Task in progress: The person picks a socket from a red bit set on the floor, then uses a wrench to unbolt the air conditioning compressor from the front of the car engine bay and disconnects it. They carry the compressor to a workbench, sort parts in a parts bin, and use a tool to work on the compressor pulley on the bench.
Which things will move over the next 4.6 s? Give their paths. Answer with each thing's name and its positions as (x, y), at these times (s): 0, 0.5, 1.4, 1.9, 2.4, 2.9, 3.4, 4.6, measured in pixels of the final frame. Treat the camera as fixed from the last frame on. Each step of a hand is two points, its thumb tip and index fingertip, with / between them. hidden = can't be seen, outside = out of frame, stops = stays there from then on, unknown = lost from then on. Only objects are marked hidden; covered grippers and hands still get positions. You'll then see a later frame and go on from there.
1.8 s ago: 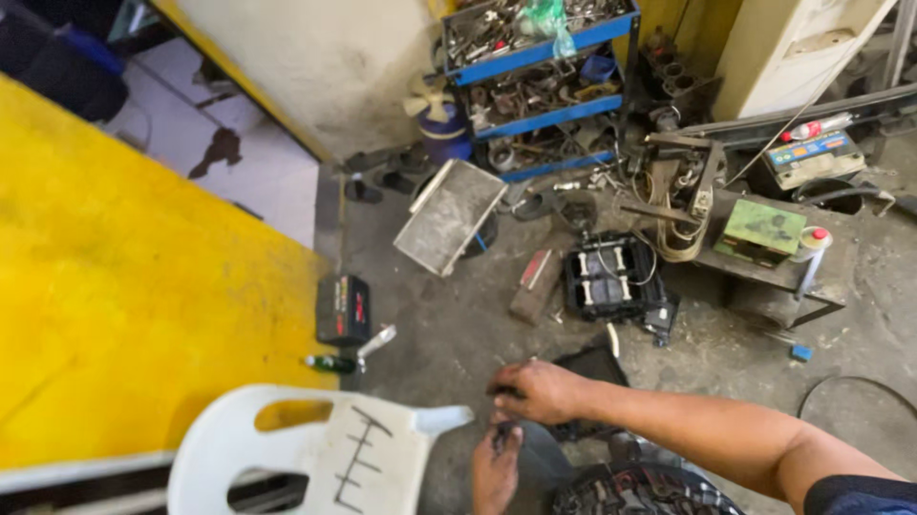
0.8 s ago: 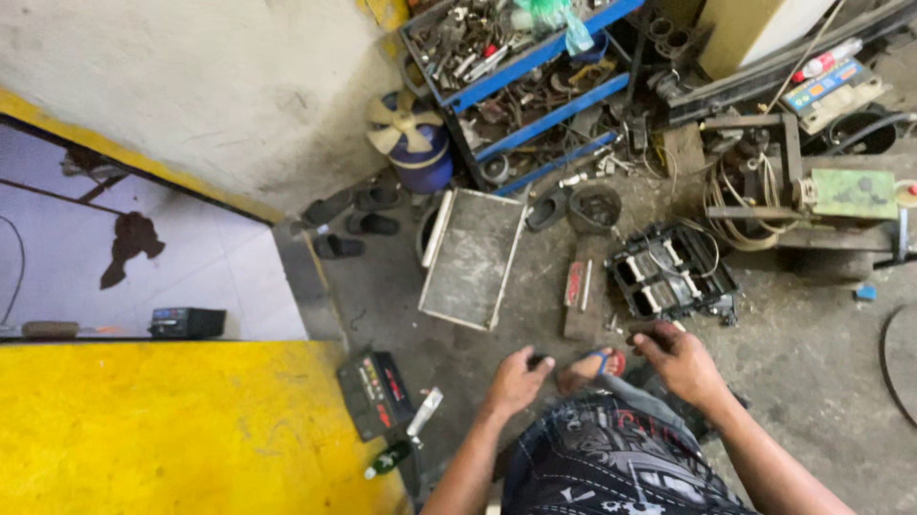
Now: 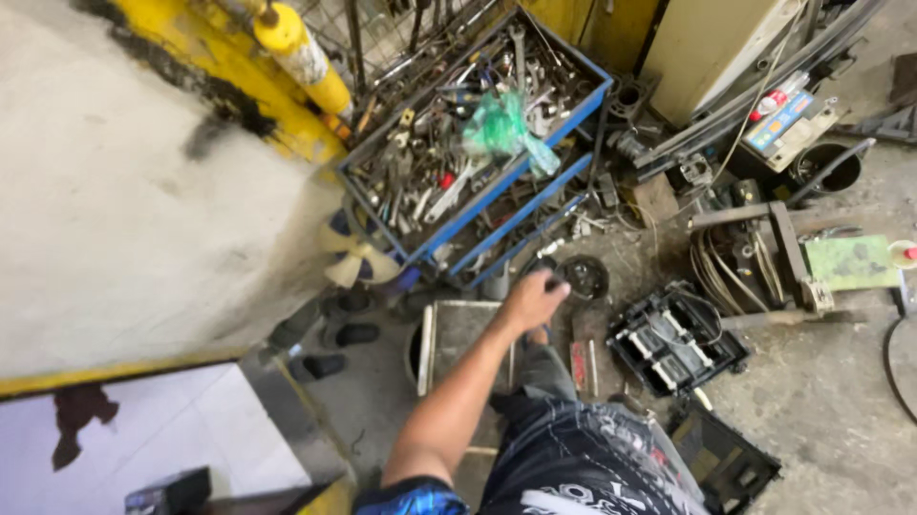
small dark metal socket: hidden hidden (680, 425) (712, 415) (705, 384) (709, 313) stops
left hand: (567, 287)/(554, 280) (608, 240)/(595, 233) (586, 390)/(571, 379) outside (480, 398)/(466, 396) (466, 247)/(440, 205) (462, 241)/(426, 203) (507, 280)/(485, 245)
right hand: (732, 446)/(733, 462) (703, 413)/(699, 435) (679, 434)/(669, 423) (711, 421)/(702, 418) (700, 389)/(695, 386) (692, 311)/(709, 315) (695, 321)/(710, 326) (707, 319)/(719, 325)

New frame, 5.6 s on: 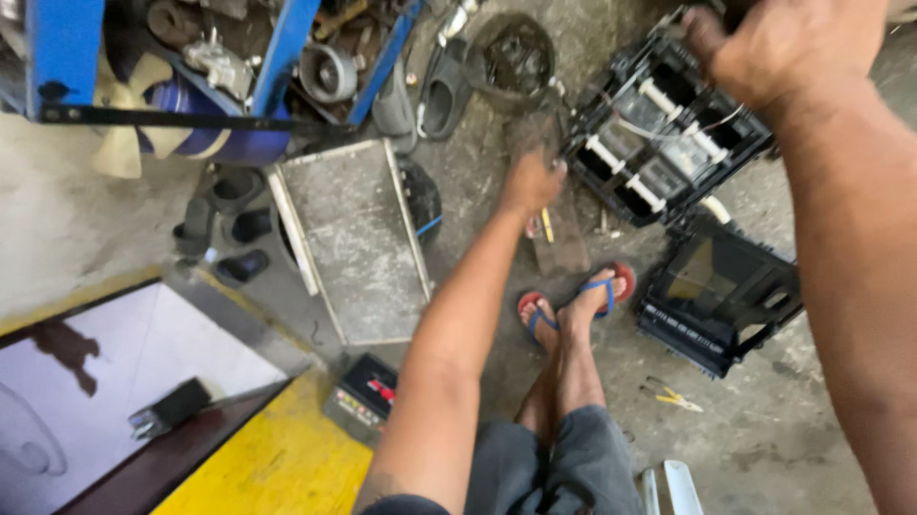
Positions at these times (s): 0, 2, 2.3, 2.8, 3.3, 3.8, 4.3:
dark metal clamp-style pulley tool: hidden outside (456, 6) (451, 14) outside outside outside
left hand: (564, 165)/(545, 154) (426, 18)/(399, 39) (440, 25)/(413, 55) (479, 58)/(456, 86) (308, 47)/(322, 93) outside/(151, 22) outside
right hand: (696, 39)/(768, 24) (718, 192)/(736, 175) (717, 153)/(749, 144) (714, 108)/(745, 108) (718, 105)/(754, 85) outside outside

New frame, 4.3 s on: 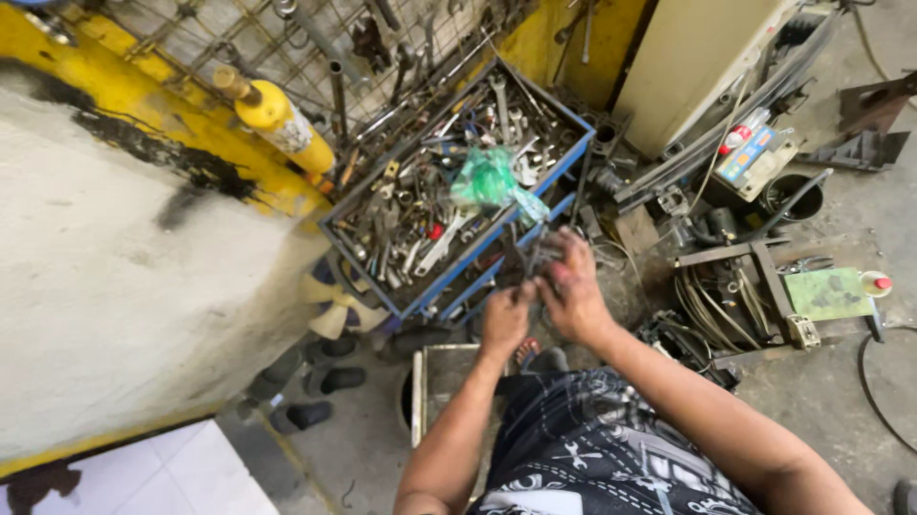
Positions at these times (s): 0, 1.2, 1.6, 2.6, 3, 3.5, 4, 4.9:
dark metal clamp-style pulley tool: (533, 260) (558, 278) (599, 270) (690, 357) (756, 362) (865, 363) (793, 396) (794, 402)
small dark metal socket: hidden (610, 277) (689, 275) (816, 338) (849, 366) hidden hidden hidden
left hand: (532, 285)/(530, 300) (535, 296)/(540, 288) (473, 274)/(452, 268) (653, 372)/(637, 356) (754, 406)/(751, 365) (820, 375)/(781, 354) (804, 450)/(783, 397) (806, 389)/(809, 363)
right hand: (540, 283)/(545, 268) (592, 269)/(596, 272) (674, 260)/(681, 268) (791, 331)/(776, 326) (822, 370)/(799, 354) outside (794, 424)/(799, 384) (784, 409)/(772, 429)

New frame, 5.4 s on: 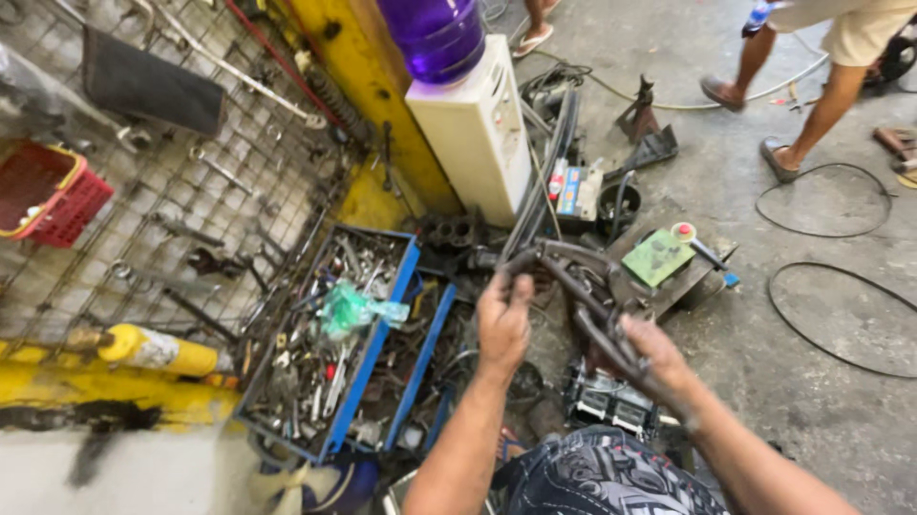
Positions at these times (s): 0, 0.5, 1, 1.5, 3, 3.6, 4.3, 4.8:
dark metal clamp-style pulley tool: (580, 300) (594, 355) (538, 327) (527, 365) (526, 310) (517, 325) (498, 317) (491, 322)
left hand: (535, 279)/(535, 255) (570, 270)/(576, 276) (523, 365)/(505, 313) (531, 380)/(505, 366) (528, 321)/(503, 322) (516, 326)/(492, 333) (498, 321)/(475, 327) (494, 325)/(469, 332)
right hand: (625, 322)/(599, 343) (619, 351)/(592, 369) (563, 357)/(575, 350) (541, 389)/(561, 370) (528, 334)/(526, 329) (521, 344)/(518, 336) (504, 343)/(504, 329) (500, 345)/(505, 335)

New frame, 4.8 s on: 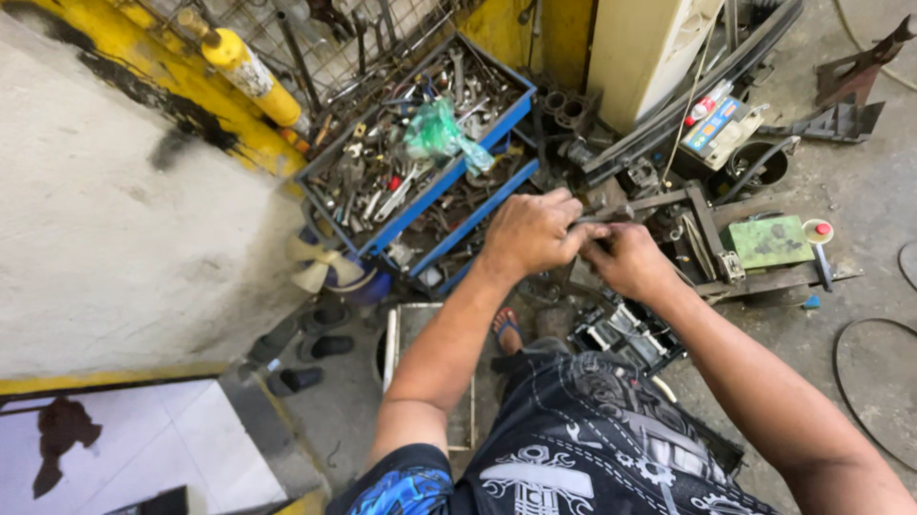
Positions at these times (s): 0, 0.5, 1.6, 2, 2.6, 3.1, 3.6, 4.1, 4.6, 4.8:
dark metal clamp-style pulley tool: (590, 226) (595, 224) (637, 227) (638, 234) (642, 239) (635, 238) (628, 229) stops
left hand: (599, 231)/(567, 225) (601, 229)/(573, 221) (636, 237)/(615, 224) (644, 245)/(615, 235) (650, 251)/(613, 243) (645, 247)/(606, 239) (639, 240)/(601, 233) stops
right hand: (581, 253)/(589, 246) (586, 251)/(595, 241) (618, 263)/(619, 246) (623, 267)/(630, 257) (625, 269)/(626, 255) (616, 262)/(626, 255) (613, 258)/(618, 243) (615, 262)/(616, 247) (614, 263)/(614, 244) (609, 274)/(612, 242)

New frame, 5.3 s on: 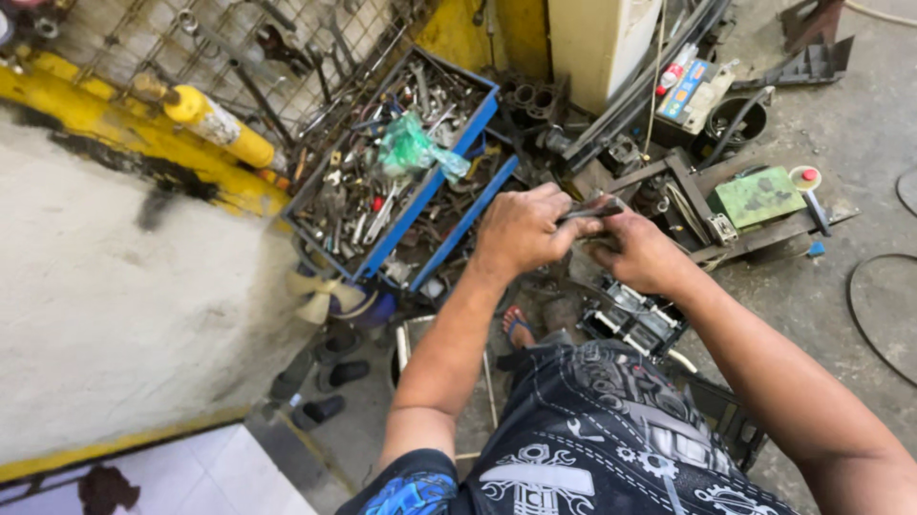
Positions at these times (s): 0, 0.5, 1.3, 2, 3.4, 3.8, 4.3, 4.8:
dark metal clamp-style pulley tool: (587, 213) (558, 225) (458, 237) (440, 213) (393, 231) (421, 252) (452, 246) (520, 265)
green plastic bag: (410, 146) (410, 146) (410, 146) (410, 146) (347, 218) stops
left hand: (596, 225)/(562, 221) (561, 231)/(534, 228) (450, 225)/(435, 234) (429, 195)/(416, 206) (397, 229)/(392, 232) (399, 221)/(395, 224) (437, 225)/(427, 231) (518, 254)/(497, 261)
right hand: (581, 253)/(583, 228) (560, 254)/(558, 245) (470, 245)/(463, 233) (458, 226)/(459, 219) (371, 228)/(368, 220) (447, 249)/(457, 273) (470, 270)/(477, 276) (542, 281)/(541, 264)

